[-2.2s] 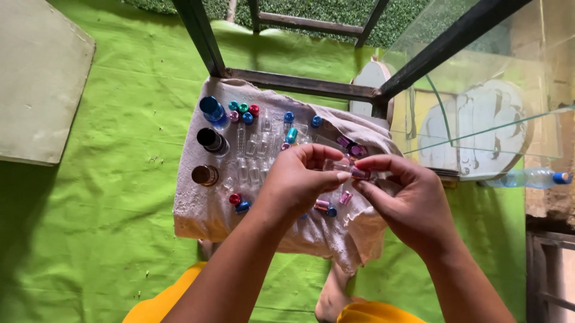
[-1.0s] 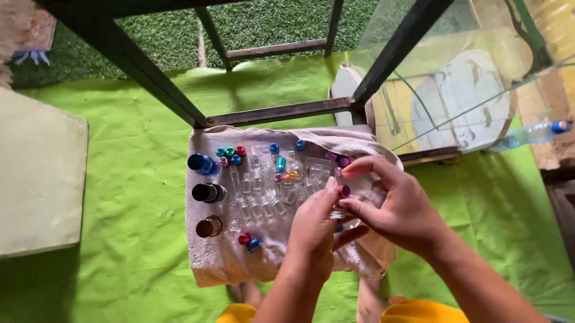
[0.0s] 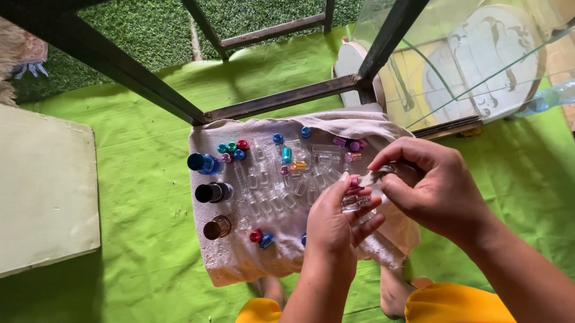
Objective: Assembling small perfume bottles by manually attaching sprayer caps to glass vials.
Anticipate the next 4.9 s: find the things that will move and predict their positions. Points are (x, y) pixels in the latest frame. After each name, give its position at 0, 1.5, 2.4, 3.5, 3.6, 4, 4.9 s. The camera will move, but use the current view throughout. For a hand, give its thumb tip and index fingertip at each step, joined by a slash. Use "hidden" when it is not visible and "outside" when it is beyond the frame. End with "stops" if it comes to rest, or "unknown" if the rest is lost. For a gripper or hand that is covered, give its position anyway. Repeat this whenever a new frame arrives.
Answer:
small clear glass vial: (355, 202) (339, 202) hidden hidden hidden hidden hidden
pink metallic cap: (353, 182) (347, 174) hidden (341, 171) (343, 166) (341, 171) (340, 171)
pale pink cloth: (301, 193) (299, 192) (289, 193) (281, 201) stops
left hand: (348, 178)/(357, 182) (341, 163)/(345, 187) (351, 167)/(345, 192) (333, 151)/(346, 193) (336, 151)/(345, 172) (330, 153)/(350, 197) (330, 150)/(343, 196)
right hand: (390, 178)/(373, 174) (352, 183)/(346, 175) (350, 163)/(349, 168) (341, 186)/(345, 173) (347, 176)/(349, 164) stops

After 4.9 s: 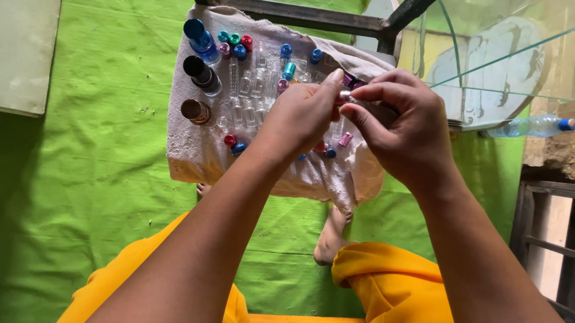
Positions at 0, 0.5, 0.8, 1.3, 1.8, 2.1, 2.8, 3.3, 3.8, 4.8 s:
pink metallic cap: (345, 95) (353, 86) (343, 95) (339, 100) (346, 98) (341, 108) (340, 106) hidden hidden (355, 116)
pale pink cloth: (276, 109) (278, 109) (276, 109) (275, 111) (277, 111) (276, 110) (276, 109) (285, 114) (284, 120) (286, 114)
left hand: (344, 70)/(338, 122) (353, 73)/(351, 99) (343, 72)/(330, 124) (345, 65)/(325, 124) (347, 74)/(326, 129) (343, 80)/(330, 137) (340, 78)/(325, 130) (337, 88)/(328, 104) (339, 87)/(332, 106) (326, 115)/(332, 105)
right hand: (345, 107)/(353, 95) (357, 95)/(358, 91) (344, 101)/(349, 99) (334, 112)/(346, 100) (341, 108)/(353, 103) (333, 115)/(346, 105) (337, 118)/(346, 104) (442, 120)/(429, 106) (442, 122)/(434, 115) (351, 129)/(355, 114)

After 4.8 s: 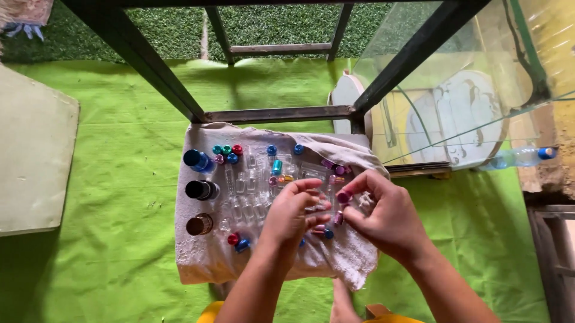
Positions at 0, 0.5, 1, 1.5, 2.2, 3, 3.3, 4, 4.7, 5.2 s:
small clear glass vial: (316, 206) (330, 194) (323, 196) (327, 202) (324, 195) (330, 198) (335, 202) (446, 163) outside outside
pink metallic cap: (342, 196) (344, 196) (331, 196) (335, 194) (340, 192) (344, 196) (345, 200) (465, 159) outside outside
pale pink cloth: (280, 205) (279, 204) (277, 205) (276, 207) (274, 202) (275, 202) (276, 200) (275, 196) (283, 171) (280, 173)
left hand: (316, 199)/(320, 186) (326, 190)/(327, 188) (325, 187)/(330, 189) (328, 187)/(335, 198) (327, 200)/(328, 186) (334, 207)/(337, 192) (335, 210)/(340, 195) (346, 234)/(353, 220) (327, 216)/(329, 214) (332, 216)/(333, 215)
right hand: (340, 208)/(342, 195) (338, 207)/(343, 196) (335, 199)/(336, 214) (339, 196)/(343, 214) (342, 195)/(340, 189) (345, 186)/(348, 206) (346, 182)/(353, 214) (371, 161)/(357, 183) outside outside

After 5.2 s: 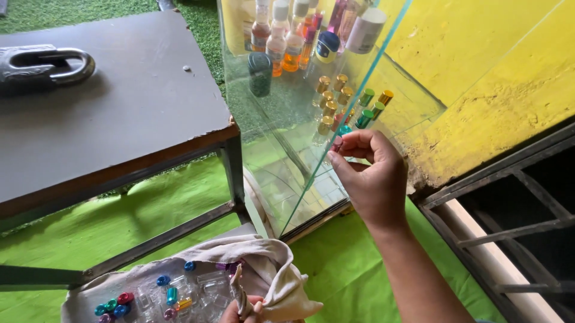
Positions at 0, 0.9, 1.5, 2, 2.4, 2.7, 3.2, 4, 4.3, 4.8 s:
pale pink cloth: (193, 287) outside outside (197, 322) (198, 320) (193, 322) outside outside stops
small clear glass vial: hidden hidden hidden hidden hidden hidden (215, 304) (229, 305) (227, 304) hidden
left hand: (260, 305)/(262, 302) (260, 294)/(278, 288) (256, 317)/(260, 313) outside outside/(222, 322) outside/(222, 321) (215, 305)/(222, 301) (234, 305)/(232, 296) (228, 308)/(227, 293) outside
right hand: (331, 154)/(341, 144) (313, 232)/(302, 241) (250, 283)/(249, 289) (254, 293)/(246, 287) (243, 307)/(236, 300) (245, 297)/(235, 288) (224, 298)/(212, 297) (233, 286)/(241, 306) (235, 281)/(248, 313) (227, 282)/(243, 303)

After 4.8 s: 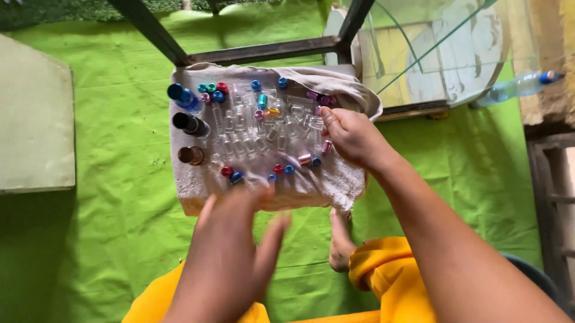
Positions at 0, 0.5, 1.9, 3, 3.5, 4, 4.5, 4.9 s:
pale pink cloth: (271, 136) (266, 142) (266, 154) (263, 151) (259, 153) (260, 155) (262, 151) (261, 149)
small clear glass vial: hidden hidden (311, 173) (306, 175) (308, 170) (311, 149) (330, 163) hidden
left hand: (285, 226)/(271, 197) (330, 284)/(341, 253) (305, 163)/(306, 151) (303, 153)/(297, 147) (287, 149)/(325, 148) (319, 157)/(313, 143) (323, 154)/(331, 149) (331, 160)/(317, 154)
right hand: (320, 110)/(325, 138) (341, 130)/(346, 152) (312, 172)/(314, 163) (308, 173)/(307, 160) (315, 167)/(314, 163) (326, 159)/(320, 147) (341, 169)/(321, 152) (313, 169)/(307, 158)

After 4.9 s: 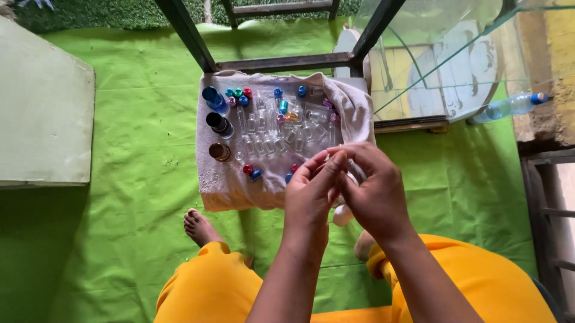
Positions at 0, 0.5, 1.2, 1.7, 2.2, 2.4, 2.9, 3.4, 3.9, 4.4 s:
pale pink cloth: (285, 142) (283, 141) (285, 135) (288, 138) (286, 134) (283, 128) (282, 135) (282, 133) (282, 133) (274, 127)
small clear glass vial: hidden hidden (326, 127) (325, 134) (329, 127) (329, 126) (315, 131) (324, 132) (333, 138) (309, 132)
left hand: (348, 152)/(332, 151) (344, 134)/(309, 131) (325, 120)/(329, 121) (320, 116)/(329, 126) (346, 124)/(325, 115) (341, 133)/(324, 119) (336, 140)/(313, 118) (323, 118)/(333, 136) (327, 115)/(341, 148) (292, 107)/(319, 134)
right hand: (331, 161)/(326, 151) (329, 150)/(320, 147) (329, 132)/(325, 108) (332, 138)/(332, 142) (328, 135)/(323, 130) (330, 130)/(322, 120) (344, 143)/(341, 137) (334, 132)/(334, 123) (337, 128)/(334, 130) (311, 143)/(307, 136)

